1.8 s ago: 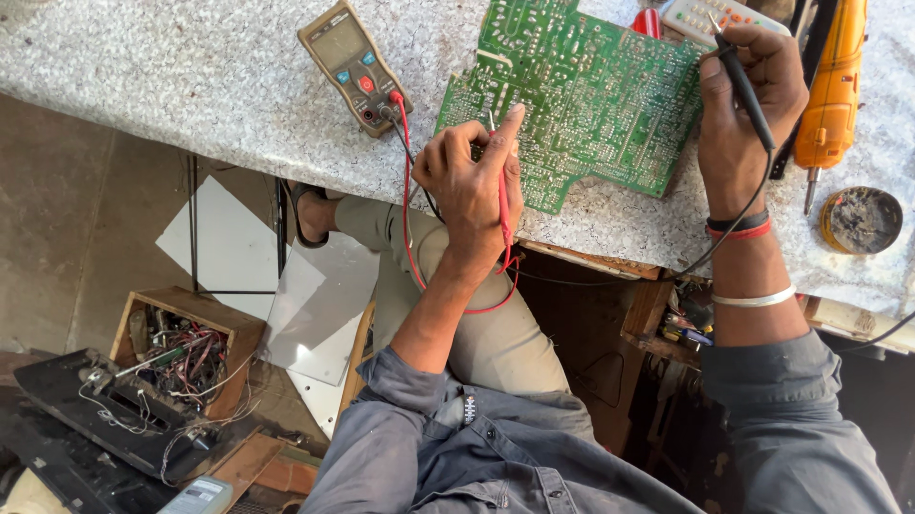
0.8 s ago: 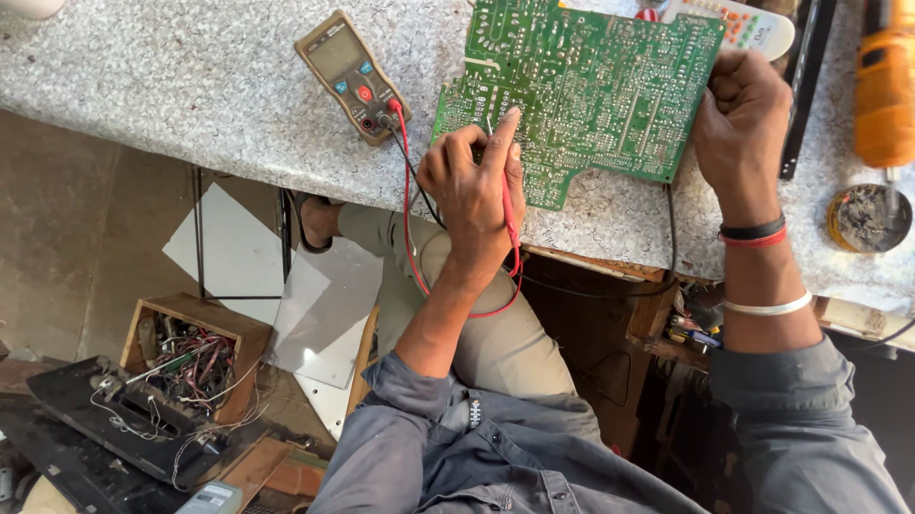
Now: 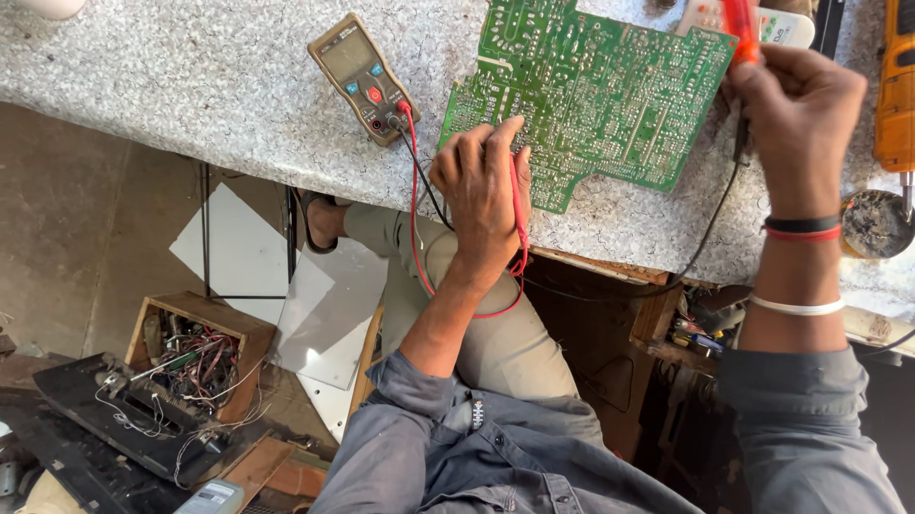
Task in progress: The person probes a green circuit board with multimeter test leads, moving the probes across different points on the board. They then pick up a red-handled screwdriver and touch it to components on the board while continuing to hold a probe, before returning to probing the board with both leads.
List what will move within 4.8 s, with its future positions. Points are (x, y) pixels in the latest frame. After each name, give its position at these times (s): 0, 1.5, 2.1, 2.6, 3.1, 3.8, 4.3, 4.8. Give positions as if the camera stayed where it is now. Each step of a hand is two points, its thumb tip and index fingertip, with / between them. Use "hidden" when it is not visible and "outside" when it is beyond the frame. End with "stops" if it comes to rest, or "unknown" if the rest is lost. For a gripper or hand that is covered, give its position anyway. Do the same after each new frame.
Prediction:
red multimeter probe: (518, 200) (531, 214) (533, 210) (534, 213) (533, 214) (529, 213) stops
red-handled screwdriver: (742, 31) (661, 99) (661, 89) (648, 87) (625, 117) (615, 116) (591, 131) (584, 93)
left hand: (530, 150)/(517, 121) (544, 165)/(534, 114) (542, 160)/(521, 109) (546, 161)/(529, 109) (545, 161)/(530, 108) (540, 160)/(527, 107) stops
right hand: (747, 69)/(751, 51) (586, 118)/(611, 85) (586, 117)/(607, 75) (566, 116)/(582, 79) (550, 120)/(577, 101) (541, 125)/(571, 107) (536, 131)/(565, 115) (547, 111)/(537, 99)

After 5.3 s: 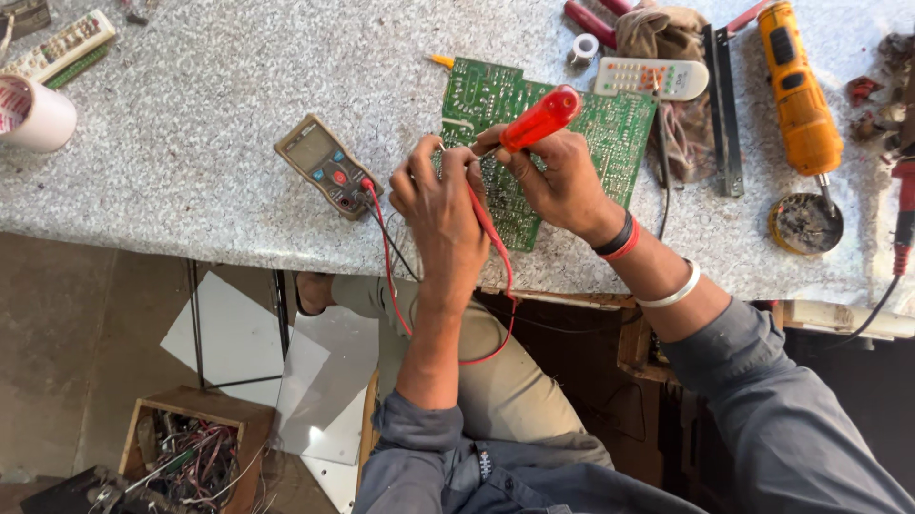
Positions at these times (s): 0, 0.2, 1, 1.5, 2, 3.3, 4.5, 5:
green circuit board: (538, 151) (540, 151) (536, 157) (539, 156) (542, 152) (540, 150) (563, 179) (562, 178)
red multimeter probe: (483, 217) (470, 205) (480, 218) (482, 223) (484, 225) (456, 227) (443, 223) (443, 228)
red-handled screwdriver: (529, 127) (534, 113) (528, 148) (530, 167) (536, 184) (623, 67) (625, 92) (612, 89)
left hand: (476, 169)/(468, 151) (477, 159)/(472, 134) (477, 172)/(475, 151) (474, 176)/(476, 153) (478, 180)/(479, 155) (448, 160)/(432, 134) (485, 180)/(483, 192) (487, 181)/(494, 181)
right hand: (497, 149)/(485, 138) (498, 148)/(490, 135) (490, 168)/(490, 153) (482, 179)/(504, 165) (488, 183)/(505, 168) (551, 107)/(548, 83) (544, 117)/(541, 107) (533, 124)/(536, 114)

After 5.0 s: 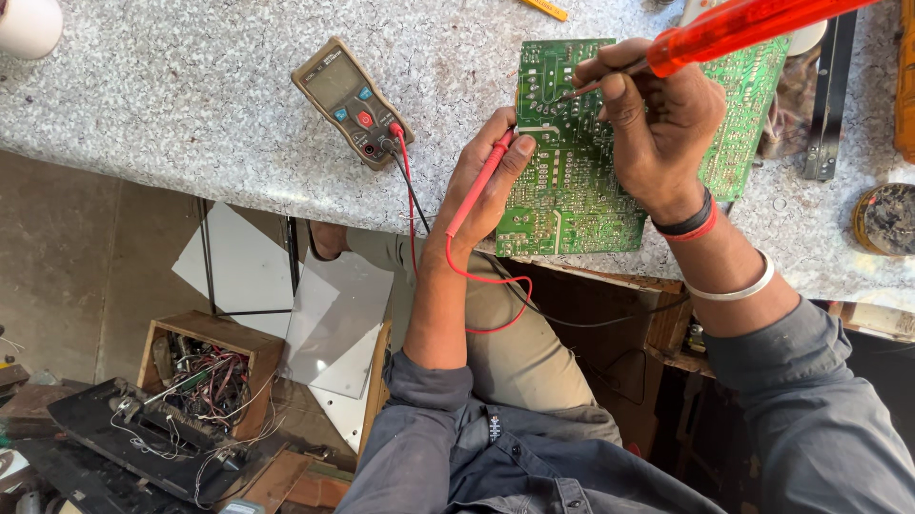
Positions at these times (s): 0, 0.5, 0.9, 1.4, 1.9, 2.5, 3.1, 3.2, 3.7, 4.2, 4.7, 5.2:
red-handled screwdriver: (715, 34) (705, 53) (712, 41) (690, 68) (685, 97) (716, 101) (766, 66) (763, 63) (752, 58) (736, 60) (713, 38) (667, 45)
right hand: (605, 72)/(608, 60) (595, 89)/(595, 73) (604, 75)/(606, 65) (586, 88)/(600, 81) (577, 107)/(617, 91) (588, 103)/(620, 88) (625, 79)/(641, 67) (624, 77)/(641, 67) (611, 76)/(635, 69) (595, 74)/(618, 72) (586, 74)/(589, 71) (574, 80)/(587, 73)

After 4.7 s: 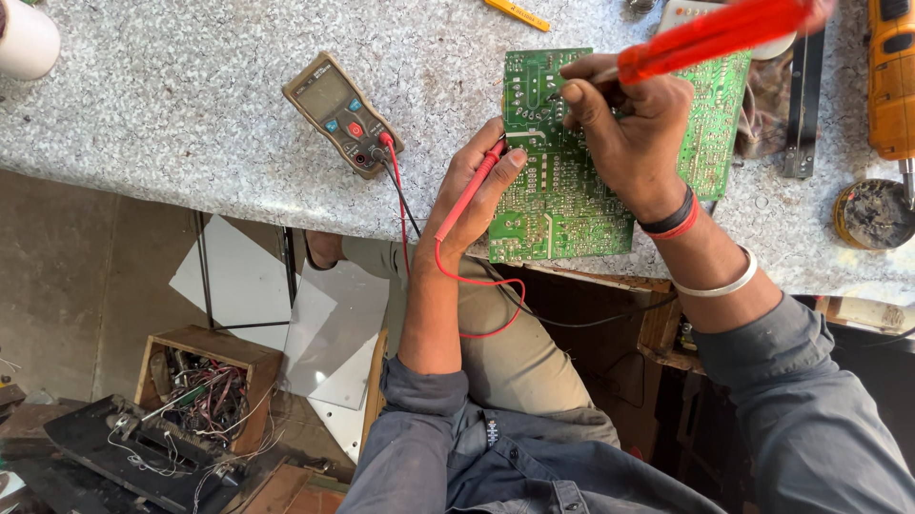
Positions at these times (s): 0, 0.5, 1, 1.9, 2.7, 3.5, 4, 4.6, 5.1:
green circuit board: (608, 147) (606, 146) (607, 148) (592, 158) (572, 132) (579, 141) (583, 140) (585, 140) (574, 139)
red multimeter probe: (469, 193) (470, 192) (467, 191) (448, 186) (438, 177) (443, 188) (451, 192) (451, 196) (440, 185)
red-handled screwdriver: (686, 44) (644, 52) (666, 63) (700, 64) (701, 66) (699, 71) (706, 74) (713, 93) (698, 41)
left hand: (526, 154)/(531, 137) (524, 154)/(533, 130) (524, 154)/(530, 134) (507, 154)/(531, 121) (486, 144)/(501, 102) (497, 153)/(515, 109) (507, 162)/(520, 109) (511, 167)/(523, 111) (493, 151)/(509, 104)
right hand: (567, 81)/(571, 78) (556, 87)/(569, 80) (555, 91)/(574, 92) (559, 88)/(592, 99) (585, 68)/(576, 67) (578, 82)/(571, 83) (575, 85)/(575, 88) (576, 87)/(586, 93) (612, 67)/(608, 71)

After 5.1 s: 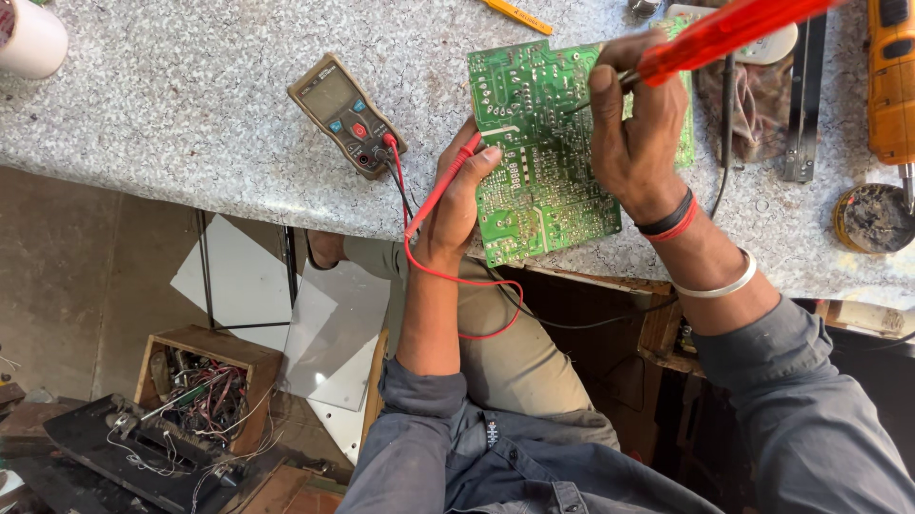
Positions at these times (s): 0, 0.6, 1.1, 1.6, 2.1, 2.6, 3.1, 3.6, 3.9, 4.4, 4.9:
red-handled screwdriver: (698, 43) (711, 21) (684, 61) (665, 78) (664, 77) (659, 81) (647, 84) (652, 80) (667, 63) (670, 65) (670, 81)
right hand: (613, 68)/(608, 72) (711, 56)/(696, 15) (633, 93)/(654, 31) (618, 108)/(637, 41) (618, 114)/(633, 44) (614, 117)/(623, 48) (611, 112)/(599, 55) (608, 110)/(608, 51) (610, 99)/(626, 41) (618, 91)/(628, 35) (596, 108)/(630, 61)

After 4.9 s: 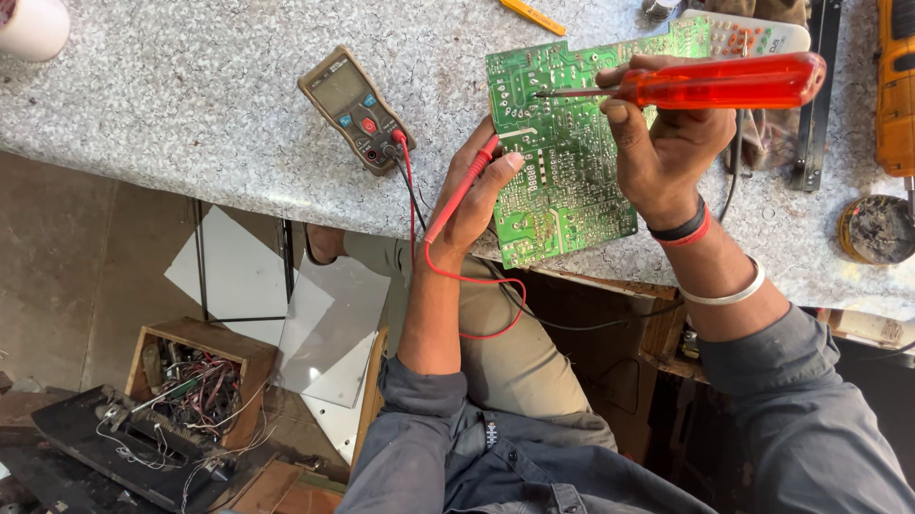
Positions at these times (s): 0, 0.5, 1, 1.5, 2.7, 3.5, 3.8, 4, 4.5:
green circuit board: (589, 140) (597, 140) (596, 141) (595, 141) (595, 145) (582, 133) (532, 77) (513, 70) (549, 92)
red multimeter probe: (462, 190) (463, 190) (465, 198) (462, 197) (462, 194) (463, 200) (487, 203) stops
red-handled screwdriver: (683, 87) (702, 68) (706, 94) (700, 96) (704, 75) (717, 41) (688, 57) (673, 64) (671, 41)
left hand: (519, 160)/(528, 110) (521, 160)/(532, 109) (524, 164)/(534, 117) (523, 166)/(534, 116) (520, 165)/(538, 119) (514, 159)/(524, 115) (505, 143)/(494, 106) (505, 143)/(491, 111) (506, 148)/(477, 92)
right hand: (609, 111)/(644, 65) (631, 95)/(653, 53) (636, 104)/(634, 81) (631, 124)/(647, 28) (680, 107)/outside (666, 65)/(879, 51) (677, 61)/(892, 45) (673, 59)/(892, 35) (676, 42)/outside

